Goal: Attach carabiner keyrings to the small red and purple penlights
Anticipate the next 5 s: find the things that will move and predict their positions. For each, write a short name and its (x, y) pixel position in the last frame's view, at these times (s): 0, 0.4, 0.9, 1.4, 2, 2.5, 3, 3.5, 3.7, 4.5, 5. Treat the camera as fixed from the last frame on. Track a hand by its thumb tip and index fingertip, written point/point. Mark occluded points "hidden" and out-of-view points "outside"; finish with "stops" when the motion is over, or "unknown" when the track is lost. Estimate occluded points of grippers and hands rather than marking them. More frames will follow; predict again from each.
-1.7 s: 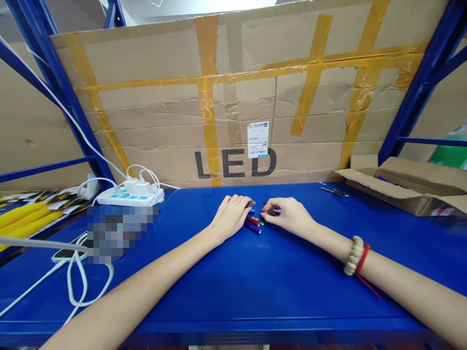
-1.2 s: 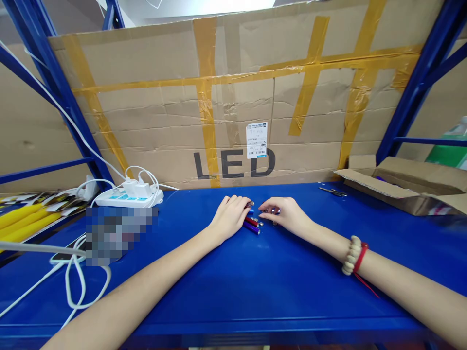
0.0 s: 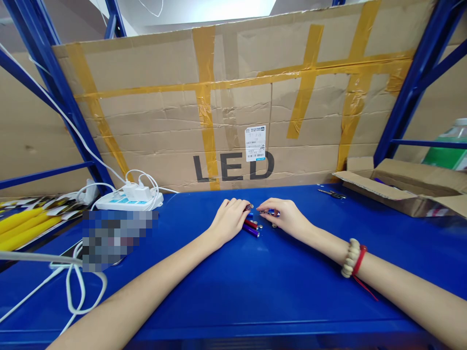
red penlight: (248, 207) (248, 208) (248, 205) (247, 206) (248, 208) (249, 206) (250, 207) (249, 208) (250, 209) (252, 209) (256, 214)
left hand: (250, 210)/(250, 209) (250, 210)/(250, 209) (248, 209)/(251, 206) (248, 209)/(250, 208) (250, 210)/(250, 210) (249, 209)/(252, 209) (250, 211)/(253, 210) (249, 211)/(251, 210) (250, 211)/(252, 210) (252, 212)/(255, 213) (254, 215)/(259, 215)
right hand: (262, 213)/(256, 213) (259, 212)/(257, 209) (262, 207)/(256, 205) (258, 213)/(259, 214) (260, 207)/(257, 209) (263, 204)/(258, 205) (261, 206)/(256, 208) (259, 210)/(256, 212) (259, 208)/(257, 210) (262, 203)/(259, 207) (261, 210)/(267, 213)

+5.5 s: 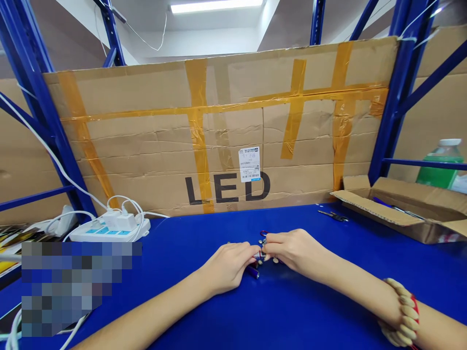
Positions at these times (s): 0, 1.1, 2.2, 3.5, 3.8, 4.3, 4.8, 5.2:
red penlight: (258, 254) (243, 236) (235, 242) (249, 258) (246, 255) (247, 257) (246, 251) (249, 252)
red carabiner keyring with end cap: hidden hidden (269, 239) hidden hidden (251, 258) (250, 251) (252, 252)
left hand: (253, 257)/(257, 258) (244, 239)/(248, 237) (245, 242)/(240, 245) (245, 256)/(250, 260) (242, 257)/(246, 259) (247, 257)/(249, 261) (245, 253)/(248, 250) (247, 254)/(249, 253)
right hand: (268, 248)/(268, 259) (273, 230)/(271, 233) (274, 239)/(273, 243) (256, 258)/(246, 248) (253, 261)/(243, 247) (253, 259)/(242, 241) (251, 258)/(245, 241) (253, 263)/(253, 255)

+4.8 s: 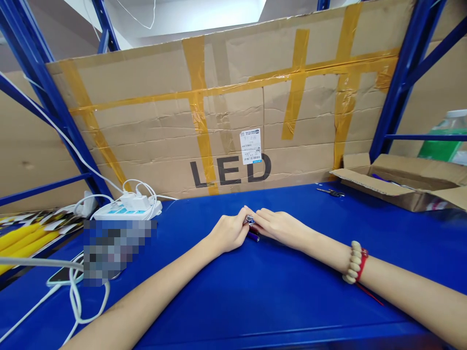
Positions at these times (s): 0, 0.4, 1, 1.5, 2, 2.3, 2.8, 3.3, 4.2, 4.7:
red penlight: (247, 220) (251, 221) (248, 220) (250, 217) (248, 219) (247, 222) (245, 223) (242, 217) (245, 212) (241, 211)
red carabiner keyring with end cap: (251, 221) (254, 222) (252, 221) (257, 207) (254, 209) (254, 210) (253, 210) (252, 209) (255, 209) (250, 209)
left hand: (247, 221)/(250, 219) (249, 224)/(251, 222) (246, 221)/(250, 220) (252, 220)/(251, 219) (253, 220)/(249, 217) (253, 220)/(248, 220) (252, 219)/(244, 223) (248, 214)/(243, 214) (242, 214)/(250, 214) (236, 215)/(247, 215)
right hand: (252, 225)/(247, 213) (255, 230)/(254, 225) (254, 227)/(253, 224) (261, 211)/(252, 206) (259, 213)/(251, 210) (258, 213)/(250, 210) (256, 212)/(252, 215) (257, 212)/(248, 209) (260, 213)/(251, 207) (256, 222)/(248, 210)

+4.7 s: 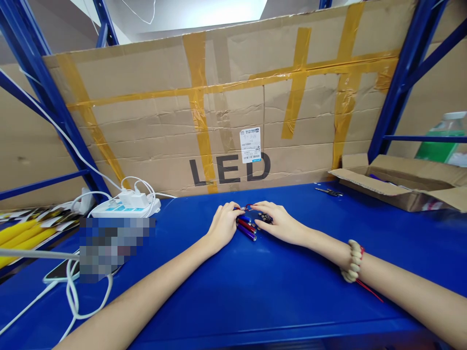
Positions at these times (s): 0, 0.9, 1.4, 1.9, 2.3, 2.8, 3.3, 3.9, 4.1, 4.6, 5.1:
blue-purple penlight: (244, 218) (244, 218) (244, 218) (239, 215) (236, 207) (241, 212) (242, 211) (243, 208) (243, 207) (248, 207) (247, 212)
left hand: (235, 214)/(246, 214) (237, 215)/(238, 212) (236, 217)/(234, 217) (240, 214)/(240, 214) (238, 207)/(239, 204) (247, 210)/(244, 211) (247, 211)/(246, 209) (246, 210)/(246, 207) (245, 209)/(246, 207) (247, 211)/(249, 208) (249, 214)/(253, 209)
right hand: (255, 221)/(248, 208) (254, 223)/(249, 209) (255, 222)/(250, 206) (263, 216)/(258, 208) (261, 218)/(254, 214) (258, 221)/(256, 222) (259, 222)/(256, 221) (259, 222)/(258, 222) (258, 223)/(258, 222) (260, 205)/(255, 204) (257, 211)/(253, 212)

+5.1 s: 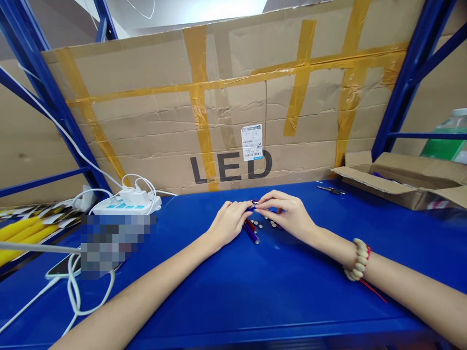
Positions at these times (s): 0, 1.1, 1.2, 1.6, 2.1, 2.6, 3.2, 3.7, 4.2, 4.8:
left hand: (250, 212)/(254, 207) (247, 209)/(247, 207) (248, 209)/(246, 207) (251, 212)/(247, 209) (247, 211)/(248, 210) (249, 213)/(251, 212) (242, 212)/(244, 211) stops
right hand: (259, 209)/(254, 210) (255, 226)/(254, 225) (255, 226)/(255, 225) (256, 219)/(255, 220) (256, 208)/(253, 208) (255, 212)/(255, 212) (256, 224)/(254, 222) (259, 221)/(264, 223) (261, 219)/(261, 217) (262, 219)/(262, 218)

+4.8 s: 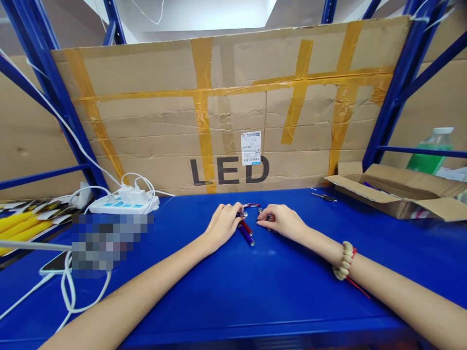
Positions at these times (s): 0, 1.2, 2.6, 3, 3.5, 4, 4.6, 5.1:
right hand: (258, 222)/(258, 221) (258, 205)/(255, 205) (261, 213)/(256, 215) (261, 216)/(257, 213) (261, 217)/(258, 218) stops

